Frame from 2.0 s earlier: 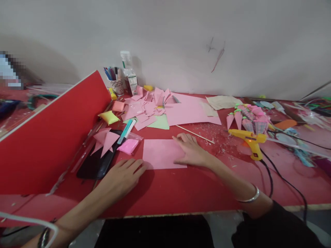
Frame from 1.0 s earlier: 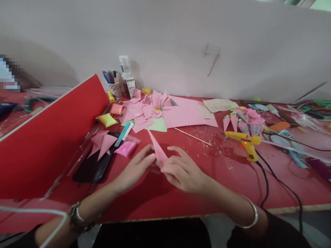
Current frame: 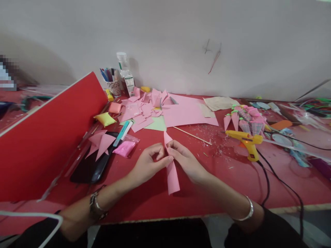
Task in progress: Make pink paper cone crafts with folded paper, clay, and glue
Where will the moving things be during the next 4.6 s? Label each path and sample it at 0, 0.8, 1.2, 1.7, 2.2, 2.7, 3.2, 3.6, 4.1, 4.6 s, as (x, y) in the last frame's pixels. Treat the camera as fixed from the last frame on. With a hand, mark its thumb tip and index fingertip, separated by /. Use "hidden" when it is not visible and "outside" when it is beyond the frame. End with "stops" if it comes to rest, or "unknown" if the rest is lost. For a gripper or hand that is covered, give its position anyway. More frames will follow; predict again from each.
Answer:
folded pink paper sheet: (171, 169) (168, 166) (168, 170) (170, 174) (170, 161) (172, 165) (169, 167) (172, 167) (196, 172) (197, 166)
left hand: (170, 155)/(155, 160) (169, 157)/(161, 159) (168, 150)/(161, 152) (169, 151)/(165, 149) (148, 150)/(149, 132) (151, 152)/(154, 151) (161, 151)/(162, 143) (160, 152)/(162, 142) (160, 152)/(162, 142) (165, 168)/(164, 150)
right hand: (167, 148)/(170, 153) (167, 151)/(169, 154) (167, 151)/(168, 157) (168, 152)/(169, 159) (183, 145)/(181, 149) (190, 148)/(189, 143) (189, 156)/(188, 142) (191, 157)/(189, 144) (207, 164)/(207, 152) (208, 156)/(213, 142)

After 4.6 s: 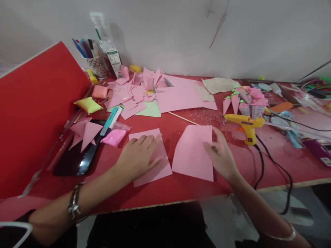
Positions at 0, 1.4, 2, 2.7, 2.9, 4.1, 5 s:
folded pink paper sheet: (193, 153) (169, 152) (164, 151) (164, 152) (163, 152) (163, 152) (166, 144)
pink paper half sheet: (152, 157) (140, 127) stops
left hand: (160, 156)/(158, 137) (159, 163)/(160, 137) (163, 162)/(159, 135) (161, 163)/(158, 135) (162, 163)/(158, 135) (158, 172)/(156, 148) (155, 175)/(163, 156)
right hand: (206, 142)/(212, 127) (182, 161)/(180, 165) (160, 148)/(166, 147) (158, 143)/(166, 145) (159, 143)/(166, 144) (160, 141)/(166, 144) (169, 175)/(159, 175)

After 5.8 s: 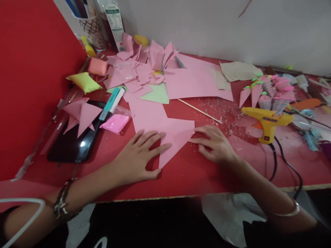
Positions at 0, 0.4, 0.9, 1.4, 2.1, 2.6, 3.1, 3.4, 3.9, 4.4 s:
folded pink paper sheet: (175, 136) (175, 137) (176, 134) (180, 133) (166, 150) (165, 144) (167, 142) (167, 142) (169, 140) (165, 142)
left hand: (161, 168)/(171, 146) (157, 170)/(167, 138) (160, 158)/(163, 130) (161, 135)/(164, 137) (157, 155)/(166, 152) (157, 158)/(155, 158) (159, 154)/(143, 158) (154, 150)/(145, 154) (153, 155)/(167, 154) (130, 160)/(150, 156)
right hand: (200, 142)/(189, 142) (199, 136)/(191, 127) (190, 126)/(181, 117) (209, 156)/(187, 122) (175, 160)/(168, 157) (175, 155)/(171, 158) (172, 148)/(174, 147) (173, 147)/(181, 154) (173, 147)/(181, 153) (174, 146)/(174, 142)

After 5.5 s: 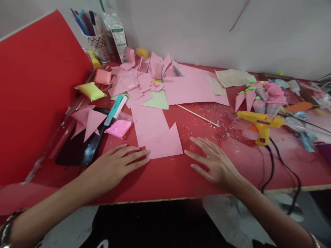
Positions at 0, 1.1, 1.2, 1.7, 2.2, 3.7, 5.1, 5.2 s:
folded pink paper sheet: (168, 145) (181, 139) (180, 140) (182, 142) (181, 144) (179, 145) (174, 140) (175, 139)
small pink paper strip: hidden hidden hidden hidden hidden (188, 143) (204, 127) (195, 118)
left hand: (127, 162)/(149, 161) (166, 140)/(169, 136) (167, 138)/(169, 133) (171, 138)/(174, 126) (172, 141)/(176, 130) (172, 139)/(176, 130) (175, 143)/(171, 122) (177, 144)/(172, 123)
right hand: (192, 163)/(185, 152) (186, 124)/(179, 129) (183, 122)/(179, 126) (184, 129)/(181, 126) (182, 130)/(182, 124) (191, 143)/(189, 133) (208, 129)/(209, 117) (198, 116)/(200, 105)

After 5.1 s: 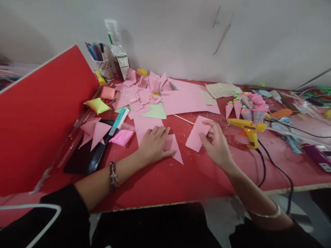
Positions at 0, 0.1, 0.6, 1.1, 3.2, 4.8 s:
folded pink paper sheet: (172, 146) (173, 145) (174, 146) (172, 147) (124, 89) (117, 83)
small pink paper strip: (198, 134) (189, 126) (162, 94) hidden hidden hidden
large pink paper sheet: (185, 101) (185, 101) (185, 101) (185, 101) (187, 87) (209, 83)
left hand: (174, 149)/(169, 130) (175, 150)/(169, 131) (175, 151)/(170, 132) (166, 136)/(173, 123) (141, 98)/(138, 104) (136, 92)/(130, 105)
right hand: (201, 134)/(201, 124) (192, 124)/(193, 114) (161, 98)/(159, 88) (167, 108)/(163, 114) (197, 96)/(194, 101) unknown

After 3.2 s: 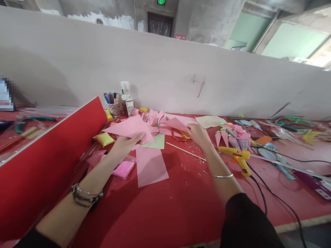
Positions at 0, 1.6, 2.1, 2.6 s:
folded pink paper sheet: (132, 128) (129, 126) (128, 125) (120, 123)
large pink paper sheet: (178, 124) (191, 126) stops
red and yellow scissors: (181, 135) hidden (181, 147) (169, 163)
left hand: (144, 134)/(142, 138) (142, 131)/(136, 140) (151, 136)/(146, 140) (145, 133)/(142, 139)

